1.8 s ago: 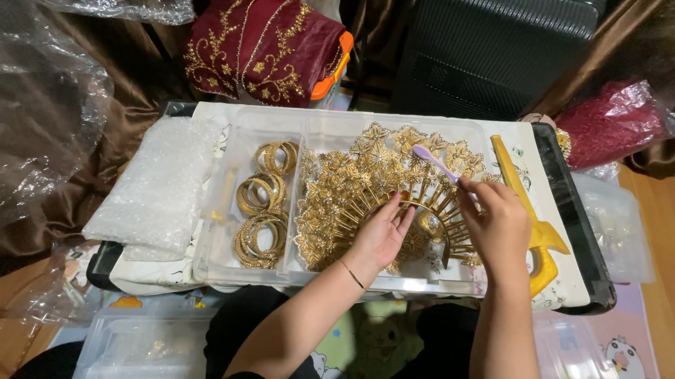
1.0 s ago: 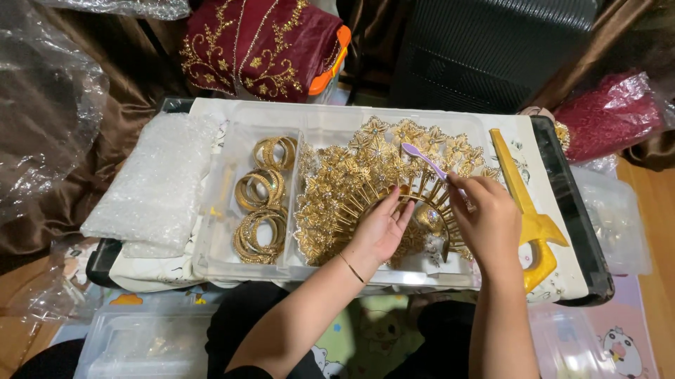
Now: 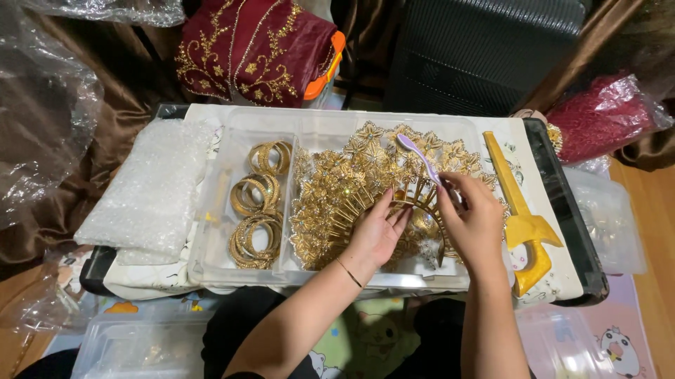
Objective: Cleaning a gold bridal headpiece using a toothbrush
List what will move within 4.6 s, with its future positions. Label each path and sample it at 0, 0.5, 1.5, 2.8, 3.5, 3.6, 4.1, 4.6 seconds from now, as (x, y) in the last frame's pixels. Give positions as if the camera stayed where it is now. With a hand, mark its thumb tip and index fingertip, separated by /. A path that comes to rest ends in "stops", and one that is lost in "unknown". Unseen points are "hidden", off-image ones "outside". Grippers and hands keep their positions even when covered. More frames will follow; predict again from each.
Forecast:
purple toothbrush: (430, 168) (430, 176) (435, 195) (444, 196) (445, 178) (446, 174) (438, 180) (456, 188)
left hand: (390, 190)/(392, 197) (393, 190)/(394, 196) (393, 194)/(391, 198) (392, 199)/(391, 200) (399, 198)/(389, 200) stops
right hand: (442, 188)/(443, 173) (441, 201)/(441, 187) (453, 219)/(453, 205) (460, 214)/(460, 204) (459, 195)/(459, 187) (459, 194)/(459, 185) (455, 194)/(455, 184) (476, 205)/(476, 188)

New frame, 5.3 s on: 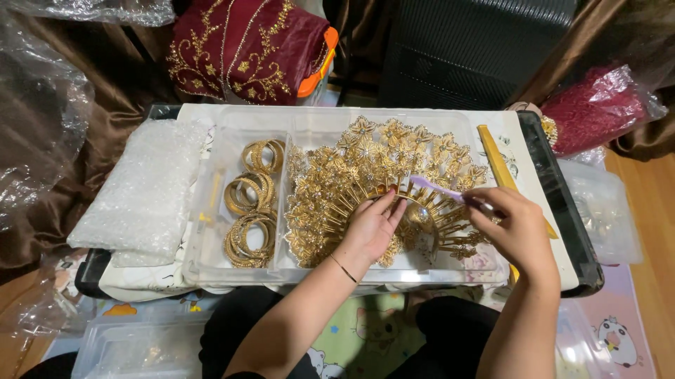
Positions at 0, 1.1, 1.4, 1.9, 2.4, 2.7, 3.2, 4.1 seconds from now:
purple toothbrush: (451, 194) (458, 194) (469, 188) (469, 188) (464, 192) (465, 196) (465, 194) (453, 166)
left hand: (388, 194)/(390, 196) (391, 192)/(383, 196) (390, 192)/(382, 195) (394, 196)/(374, 198) (390, 195)/(376, 194) (389, 194)/(383, 193) (387, 194)/(387, 195) (394, 197)/(375, 200)
right hand: (474, 213)/(467, 195) (476, 210)/(476, 194) (480, 210)/(480, 193) (479, 207)/(479, 192) (478, 211)/(477, 194) (483, 214)/(482, 198) (488, 216)/(484, 200) (462, 188)/(463, 175)

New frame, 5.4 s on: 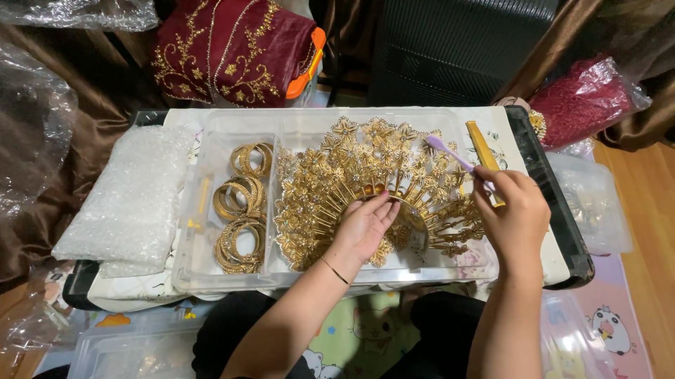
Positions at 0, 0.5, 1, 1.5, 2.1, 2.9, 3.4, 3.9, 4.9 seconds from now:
purple toothbrush: (464, 163) (456, 160) (461, 173) (463, 175) (455, 175) (441, 189) (453, 196) (446, 190) (462, 192)
right hand: (476, 183)/(476, 173) (470, 181)/(470, 169) (481, 196)/(480, 178) (484, 193)/(483, 178) (467, 197)/(466, 183) (455, 204)/(455, 186) (469, 211)/(469, 193) (461, 208)/(459, 191) (480, 213)/(476, 194)

